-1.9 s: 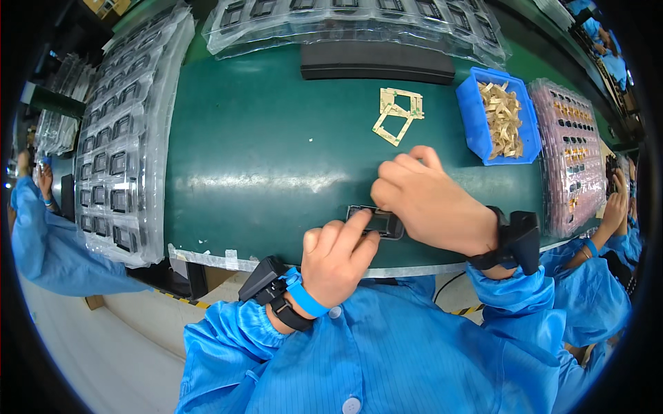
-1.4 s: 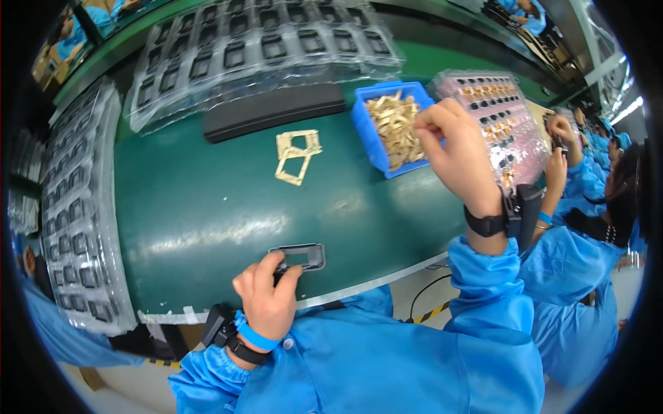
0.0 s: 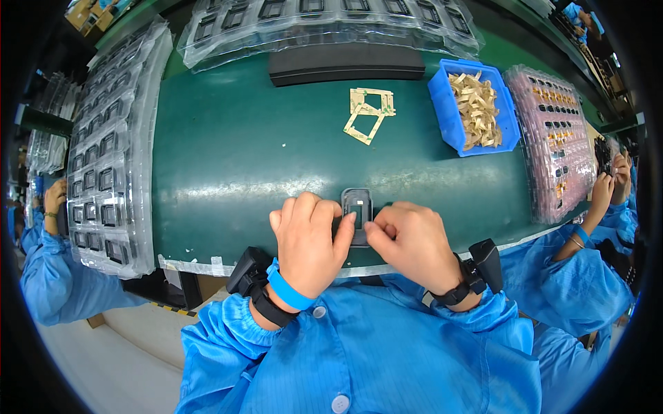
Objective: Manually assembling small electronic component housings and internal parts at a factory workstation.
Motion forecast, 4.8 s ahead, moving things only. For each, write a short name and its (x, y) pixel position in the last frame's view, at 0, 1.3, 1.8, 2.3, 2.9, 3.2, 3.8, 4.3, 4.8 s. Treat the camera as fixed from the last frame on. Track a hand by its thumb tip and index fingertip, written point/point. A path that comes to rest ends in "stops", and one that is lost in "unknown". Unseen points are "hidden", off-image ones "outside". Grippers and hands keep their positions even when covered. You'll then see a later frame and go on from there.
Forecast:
tan backing paper strip: hidden hidden hidden (354, 216) (430, 170) (492, 102) hidden hidden hidden
left hand: (347, 218)/(337, 218) (348, 245)/(334, 222) (351, 246)/(339, 223) (356, 249)/(343, 227) (357, 245)/(333, 201) (330, 234)/(304, 185) (340, 232)/(309, 180) (343, 231)/(311, 177) (339, 233)/(307, 184)
right hand: (375, 224)/(385, 229) (355, 213)/(365, 206) (358, 210)/(373, 206) (370, 209)/(373, 206) (447, 167)/(455, 161) (504, 104)/(502, 102) (464, 147)/(467, 125) (369, 214)/(340, 207) (400, 213)/(368, 207)

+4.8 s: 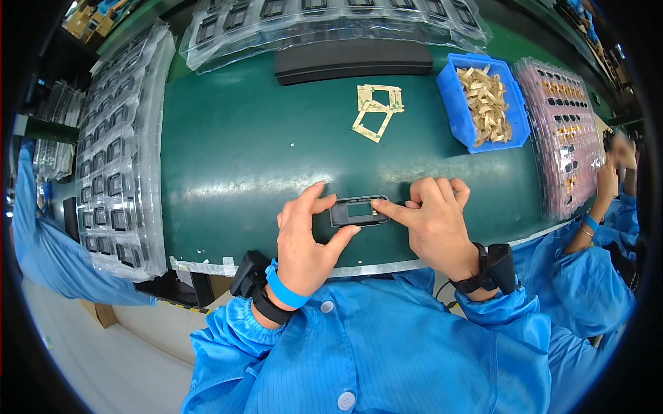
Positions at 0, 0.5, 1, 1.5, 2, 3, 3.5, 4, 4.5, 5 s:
black plastic housing: (359, 211) (338, 218) (415, 40) outside outside outside outside outside outside outside
clear tray of black housings: (331, 7) (331, 7) (331, 7) (331, 7) outside outside outside outside outside outside
left hand: (349, 230)/(316, 181) (348, 233)/(318, 187) (297, 192)/(261, 146) (196, 73)/(179, 66) (202, 43)/(193, 54) (188, 20)/(196, 22) (189, 8)/(200, 10) outside (178, 4)/(192, 7) (179, 7)/(192, 8)
right hand: (411, 209)/(378, 204) (351, 209)/(359, 204) (440, 59)/(448, 59) outside (463, 3)/(477, 14) (466, 18)/(477, 27) (477, 18)/(484, 29) (475, 15)/(481, 28) (468, 12)/(469, 21) (463, 18)/(476, 33)

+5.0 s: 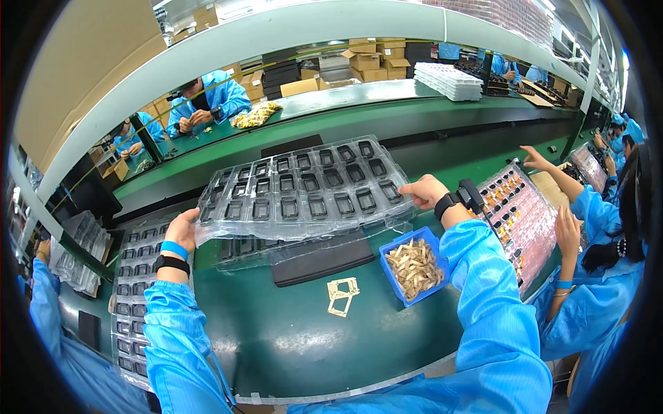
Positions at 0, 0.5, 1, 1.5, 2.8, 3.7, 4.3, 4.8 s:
black plastic housing: (366, 149) (366, 147) (367, 146) (367, 146) (156, 201) (166, 225) stops
clear tray of black housings: (299, 183) (300, 186) (302, 187) (302, 189) (109, 301) (137, 301) stops
left hand: (195, 208)/(204, 208) (197, 209)/(206, 210) (200, 211)/(213, 219) (210, 217)/(219, 217) (111, 389)/(108, 381) (168, 400)/(171, 395) (182, 400)/(202, 409) (177, 395)/(203, 409)
right hand: (398, 190)/(411, 197) (406, 170)/(399, 177) (416, 165)/(411, 168) (417, 171)/(408, 170) (174, 168)/(170, 170) (179, 198)/(187, 202) (188, 210)/(189, 206) (198, 171)/(208, 178)

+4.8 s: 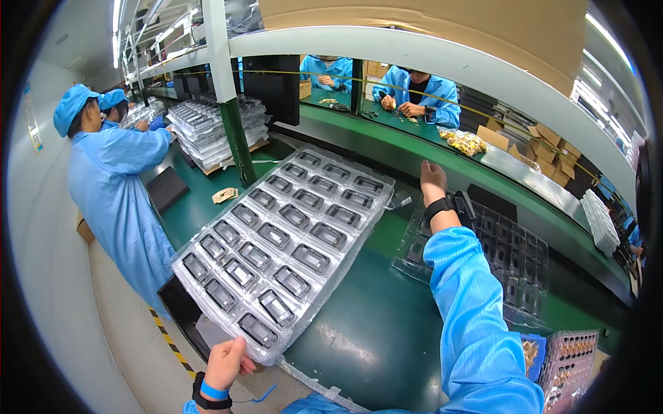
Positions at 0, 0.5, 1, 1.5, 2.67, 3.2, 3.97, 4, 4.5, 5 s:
black plastic housing: (416, 249) (416, 249) (416, 249) hidden (404, 400) (434, 387) stops
left hand: (238, 335)/(250, 361) (238, 331)/(248, 353) (213, 336)/(241, 360) (379, 390)/(369, 391) (386, 395)/(388, 387) (421, 382)/(426, 376) (423, 369)/(427, 364) (423, 369)/(426, 364) (434, 369)/(439, 361) (443, 363)/(443, 356)
right hand: (419, 161)/(419, 171) (373, 192)/(372, 198) (442, 233)/(441, 234) (395, 255)/(409, 251) outside/(396, 408) (450, 357)/(455, 355) (450, 360)/(454, 358) stops

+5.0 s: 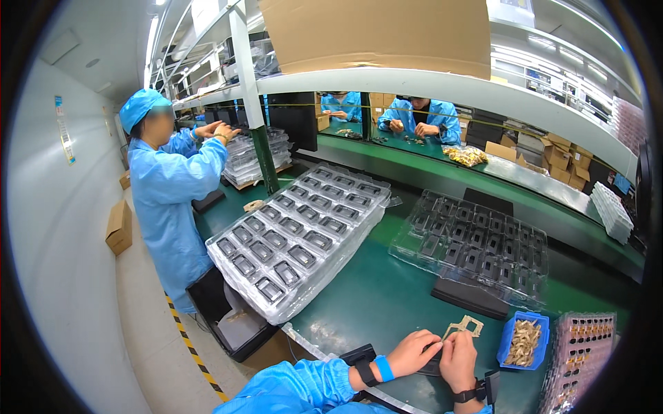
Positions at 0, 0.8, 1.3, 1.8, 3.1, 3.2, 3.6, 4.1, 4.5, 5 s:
rectangular adhesive gasket: (454, 334) (446, 342) (436, 346) (435, 347) (476, 360) (482, 355) (488, 359) (530, 375) (527, 374) (522, 375)
left hand: (438, 344)/(440, 339) (430, 349)/(429, 347) (425, 357)/(423, 356) (417, 353)/(419, 360) (465, 371)/(465, 367) (465, 369)/(466, 368) (469, 370)/(470, 371) (505, 353)/(502, 350) (505, 343)/(508, 339) (507, 343)/(516, 335)
right hand: (449, 343)/(450, 342) (437, 351)/(441, 347) (430, 357)/(434, 353) (425, 362)/(431, 357) (474, 371)/(481, 367) (469, 376)/(479, 367) (475, 377)/(482, 371) (534, 383)/(534, 380) (531, 382)/(531, 381) (526, 383)/(526, 382)

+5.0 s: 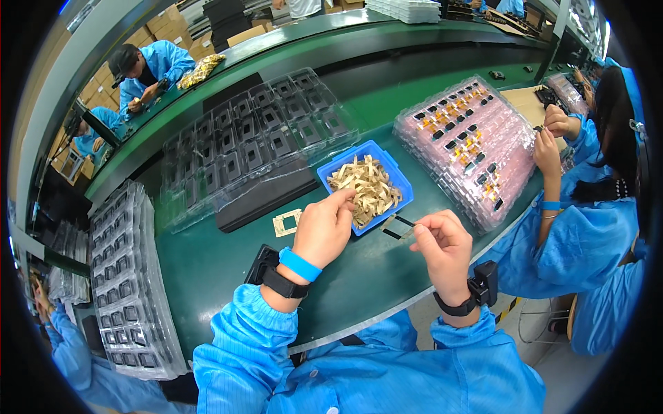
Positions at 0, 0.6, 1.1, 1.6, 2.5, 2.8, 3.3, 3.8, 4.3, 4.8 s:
rectangular adhesive gasket: (398, 228) (355, 249) (318, 264) (293, 295) (301, 272) (300, 272) (300, 273) (300, 275) (316, 270) (299, 299)
left hand: (346, 205)/(350, 188) (353, 212)/(352, 229) (300, 268)/(297, 270) (279, 300)/(278, 301) (280, 322)/(258, 303) (288, 319)/(263, 298) (288, 315)/(273, 300) (288, 318)/(270, 300) (301, 317)/(271, 292) (298, 319)/(274, 300)
right hand: (416, 227)/(415, 226) (395, 238)/(397, 230) (332, 267)/(337, 254) (303, 291)/(306, 284) (311, 270)/(314, 272) (310, 270)/(314, 273) (310, 271)/(312, 271) (309, 272)/(314, 275) (327, 267)/(330, 267) (308, 292)/(313, 292)

